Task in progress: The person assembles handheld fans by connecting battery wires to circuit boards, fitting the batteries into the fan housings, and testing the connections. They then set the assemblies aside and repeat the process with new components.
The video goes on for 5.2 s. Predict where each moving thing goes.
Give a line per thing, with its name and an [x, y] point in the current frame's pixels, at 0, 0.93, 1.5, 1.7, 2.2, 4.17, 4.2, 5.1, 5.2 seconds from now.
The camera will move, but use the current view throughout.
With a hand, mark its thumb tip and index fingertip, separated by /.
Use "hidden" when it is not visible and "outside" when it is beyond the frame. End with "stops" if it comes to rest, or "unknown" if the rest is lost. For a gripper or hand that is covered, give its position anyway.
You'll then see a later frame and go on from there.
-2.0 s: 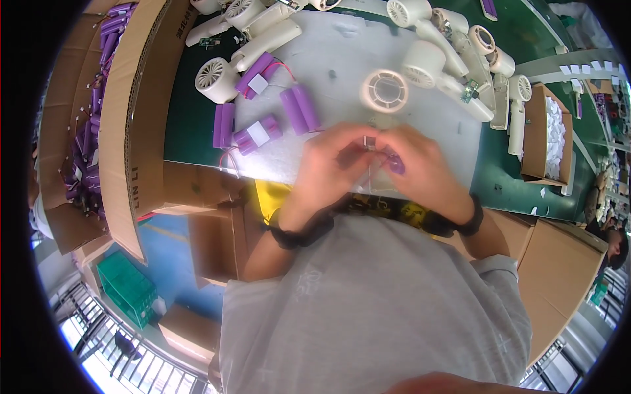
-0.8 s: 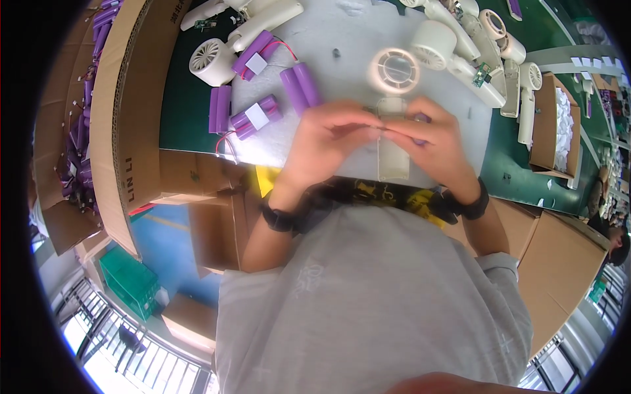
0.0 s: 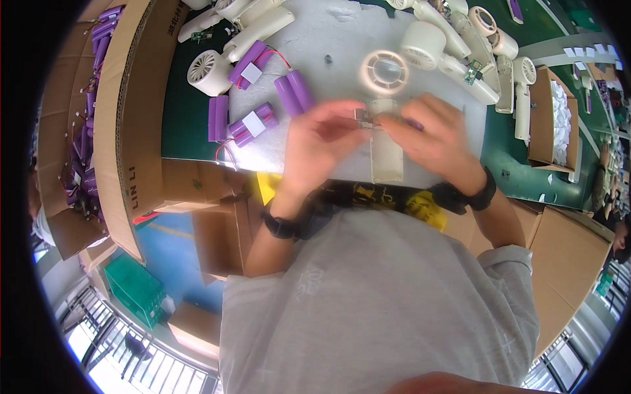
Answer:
purple battery pack: [412, 124] [410, 134] [403, 135] [398, 133] [420, 127] [421, 135] [420, 135] [389, 127] [387, 130]
small circuit board: [364, 116] [381, 120] [377, 121] [374, 121] [387, 116] [396, 124] [395, 126] [361, 118] [357, 119]
left hand: [364, 137]/[360, 108] [369, 134]/[377, 106] [365, 135]/[372, 121] [360, 135]/[368, 121] [376, 128]/[379, 100] [376, 131]/[393, 112] [377, 133]/[393, 114] [343, 130]/[356, 108] [341, 130]/[354, 108]
right hand: [397, 128]/[384, 120] [387, 130]/[388, 106] [383, 133]/[380, 109] [379, 133]/[375, 110] [392, 121]/[394, 105] [430, 145]/[432, 139] [430, 147]/[432, 142] [405, 151]/[406, 142] [407, 149]/[408, 140]

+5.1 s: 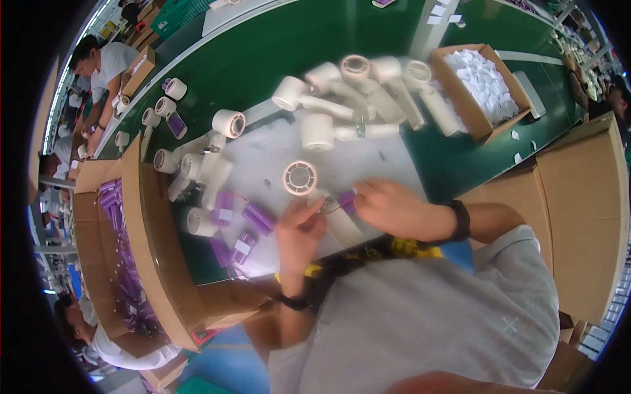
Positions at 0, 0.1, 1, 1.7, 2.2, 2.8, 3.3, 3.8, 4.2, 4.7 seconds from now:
white handheld fan housing: [321, 201] [321, 201] [321, 201] [321, 201] [328, 199] [335, 197] [337, 195] [337, 193] [341, 194] [359, 182]
purple battery pack: [350, 201] [348, 204] [343, 208] [390, 218] [377, 220] [374, 220] [376, 218] [364, 219] [364, 221] [389, 202]
left hand: [320, 219]/[320, 199] [319, 220]/[319, 200] [313, 219]/[312, 199] [346, 213]/[343, 192] [345, 211]/[345, 190] [340, 212]/[345, 191] [348, 217]/[346, 192] [350, 223]/[344, 191] [352, 223]/[344, 192] [371, 212]/[362, 182]
right hand: [372, 211]/[369, 204] [372, 209]/[369, 202] [354, 211]/[332, 195] [397, 244]/[357, 202] [385, 239]/[356, 208] [382, 237]/[365, 216] [379, 239]/[377, 220] [368, 236]/[363, 216] [359, 219]/[348, 208] [372, 221]/[364, 187]

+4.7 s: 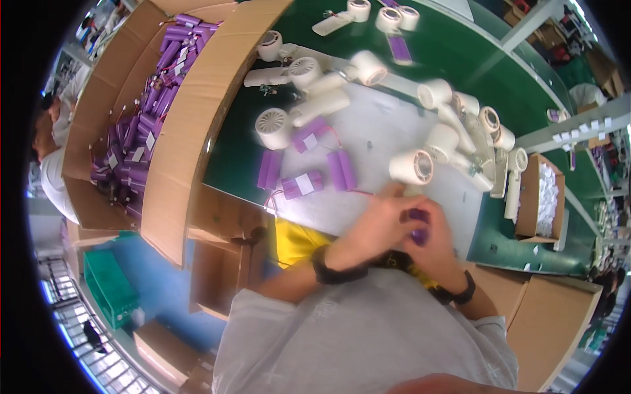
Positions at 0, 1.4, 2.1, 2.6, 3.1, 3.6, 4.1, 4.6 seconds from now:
white handheld fan housing: [414, 194] [489, 76] stops
purple battery pack: [419, 227] [487, 85] stops
white handheld fan housing: [343, 17] [377, 26] [405, 171] [405, 186] stops
purple battery pack: [341, 170] [341, 170] [341, 170] [318, 176] [441, 205] [404, 210] [418, 206] [418, 213]
small circuit board: hidden hidden [387, 188] [387, 188] [379, 188] [373, 196] hidden hidden
left hand: [414, 226]/[427, 197] [276, 391]/[288, 376] [359, 228]/[359, 215] [344, 176]/[345, 174] [379, 191]/[377, 171] [371, 211]/[380, 197] [373, 206]/[388, 195] [377, 202]/[379, 194]
right hand: [405, 233]/[420, 201] [378, 33]/[380, 39] [416, 190]/[423, 199] [422, 203]/[434, 196] [415, 212]/[424, 202] [394, 207]/[396, 199] [396, 211]/[404, 199] [397, 217]/[400, 208]

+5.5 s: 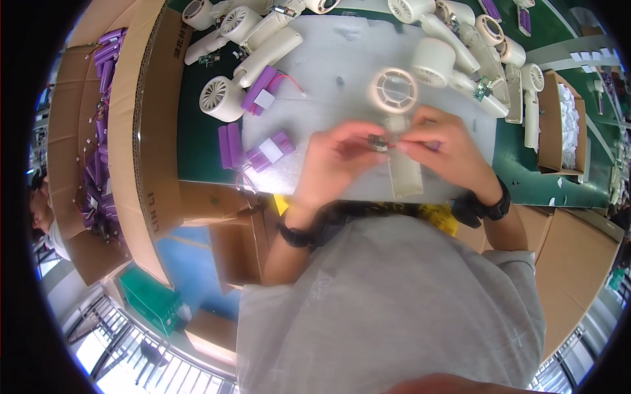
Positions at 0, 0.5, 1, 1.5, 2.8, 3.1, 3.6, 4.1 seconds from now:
small circuit board: [379, 143] [380, 139] [380, 139] [397, 138] [397, 133] [399, 137] [397, 133] [406, 142]
left hand: [380, 160]/[381, 132] [380, 155]/[375, 130] [381, 151]/[377, 129] [378, 150]/[388, 124] [382, 148]/[393, 124] [386, 148]/[399, 120] [385, 141]/[399, 119] [384, 147]/[405, 129]
right hand: [404, 149]/[400, 140] [405, 148]/[403, 140] [403, 148]/[401, 140] [400, 146]/[397, 124] [405, 142]/[403, 123] [412, 145]/[409, 128] [411, 141]/[408, 125] [421, 164]/[429, 141]

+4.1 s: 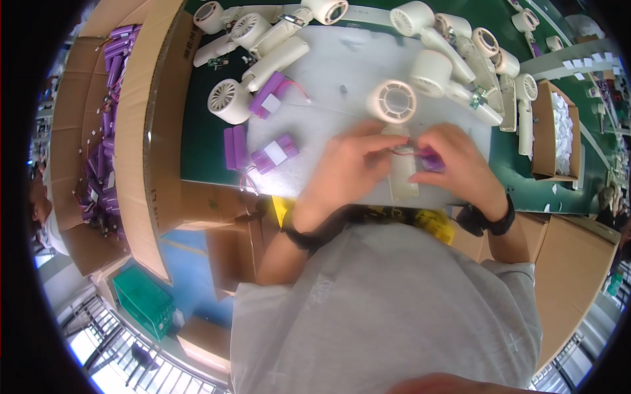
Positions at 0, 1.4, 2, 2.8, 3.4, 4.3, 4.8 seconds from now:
purple battery pack: [430, 160] [428, 154] [429, 155] [437, 169] [434, 185] [403, 178] [400, 176]
right hand: [417, 170]/[425, 148] [454, 160]/[453, 150] [443, 160]/[444, 153] [434, 178]/[430, 158] [441, 220]/[420, 157] [406, 204]/[402, 160] [405, 202]/[404, 170]

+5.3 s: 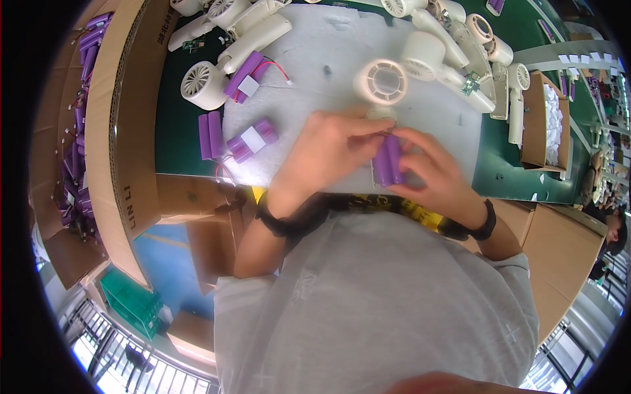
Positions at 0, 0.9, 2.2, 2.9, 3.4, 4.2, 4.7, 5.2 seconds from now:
white handheld fan housing: [384, 118] [382, 120] outside hidden hidden outside hidden hidden
purple battery pack: [387, 160] [384, 161] outside hidden hidden outside hidden hidden
left hand: [373, 139]/[388, 120] [373, 156]/[386, 118] [391, 145]/[396, 131] [350, 131]/[357, 122] [364, 193]/[371, 188] [387, 176]/[399, 161] [392, 183]/[404, 169] [391, 188]/[396, 175]
right hand: [394, 186]/[403, 167] [379, 142]/[385, 133] outside [413, 204]/[415, 194] [400, 183]/[404, 175] [383, 164]/[378, 163] [398, 177]/[396, 175] [407, 187]/[405, 186]

